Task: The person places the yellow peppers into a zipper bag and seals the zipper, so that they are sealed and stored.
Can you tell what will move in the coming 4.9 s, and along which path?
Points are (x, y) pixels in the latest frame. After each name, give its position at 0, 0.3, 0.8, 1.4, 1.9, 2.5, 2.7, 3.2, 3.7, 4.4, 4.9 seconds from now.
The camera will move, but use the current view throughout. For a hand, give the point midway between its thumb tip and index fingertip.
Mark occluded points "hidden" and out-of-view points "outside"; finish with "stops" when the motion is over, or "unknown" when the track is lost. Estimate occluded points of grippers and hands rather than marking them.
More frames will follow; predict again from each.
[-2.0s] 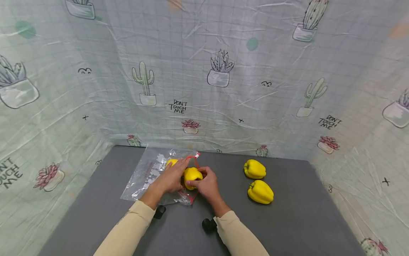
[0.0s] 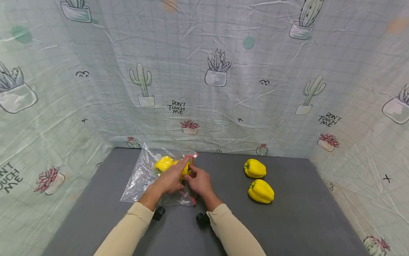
yellow bell pepper: (261, 191) (261, 191) (261, 191) (261, 191) (261, 191) (261, 191) (260, 190) (260, 190) (249, 186) (216, 181) (199, 180)
right hand: (185, 171) (184, 171) (190, 170) (210, 166) (232, 166) (260, 175) (265, 181) (263, 191) (252, 187) (218, 182) (200, 181)

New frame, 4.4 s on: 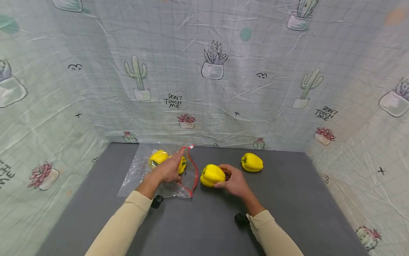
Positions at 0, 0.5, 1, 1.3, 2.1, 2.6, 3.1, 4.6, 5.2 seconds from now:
yellow bell pepper: (213, 176) (196, 175) (191, 178) (189, 177) (185, 175) (184, 174) (181, 175) (170, 176) (168, 178)
left hand: (182, 164) (182, 164) (181, 165) (179, 164) (177, 157) (176, 156) (176, 156) (171, 157) (171, 157)
right hand: (215, 176) (197, 176) (191, 178) (188, 177) (184, 174) (184, 174) (181, 173) (179, 173) (178, 174)

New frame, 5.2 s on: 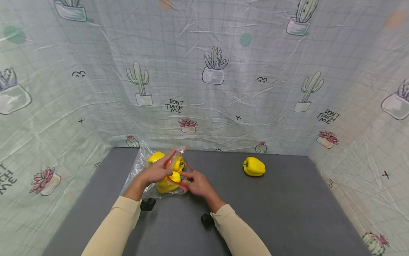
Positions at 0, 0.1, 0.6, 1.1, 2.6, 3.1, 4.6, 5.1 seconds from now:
yellow bell pepper: (254, 166) (254, 166) (254, 166) (254, 166) (254, 166) (253, 166) (250, 168) (243, 169)
right hand: (179, 178) (180, 178) (180, 180) (191, 172) (267, 157) (262, 163) (253, 168) (247, 170)

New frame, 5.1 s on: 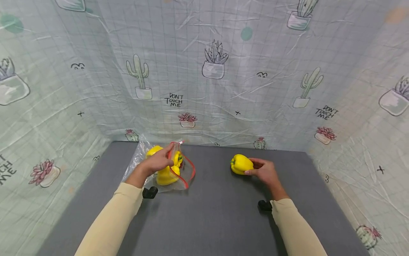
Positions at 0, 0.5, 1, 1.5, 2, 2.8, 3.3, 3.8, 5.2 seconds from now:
yellow bell pepper: (242, 164) (236, 167) (229, 169) (224, 169) (219, 170) (208, 168) (198, 169) (190, 171) (178, 175)
right hand: (246, 165) (241, 167) (233, 170) (228, 170) (223, 170) (210, 168) (199, 169) (192, 171) (179, 174)

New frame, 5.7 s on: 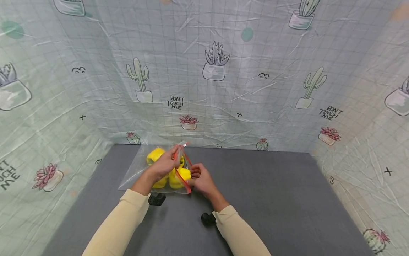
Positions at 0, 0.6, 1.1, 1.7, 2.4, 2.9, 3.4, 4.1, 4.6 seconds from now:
yellow bell pepper: (159, 180) (146, 172) stops
yellow bell pepper: (180, 178) (172, 179) (167, 178) (170, 176) (170, 176) (170, 176) (170, 176) hidden hidden
left hand: (177, 154) (178, 154) (179, 154) (191, 156) (186, 139) (192, 142) stops
right hand: (187, 176) (183, 177) (183, 177) (194, 152) (191, 147) (192, 145) (193, 143) (193, 145) (193, 148)

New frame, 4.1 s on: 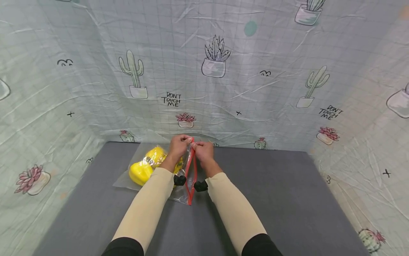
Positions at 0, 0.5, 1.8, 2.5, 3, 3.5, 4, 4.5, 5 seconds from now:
right hand: (191, 144) (190, 147) (190, 152) (191, 155) (191, 158) (191, 160) (191, 163) (191, 166) (191, 170)

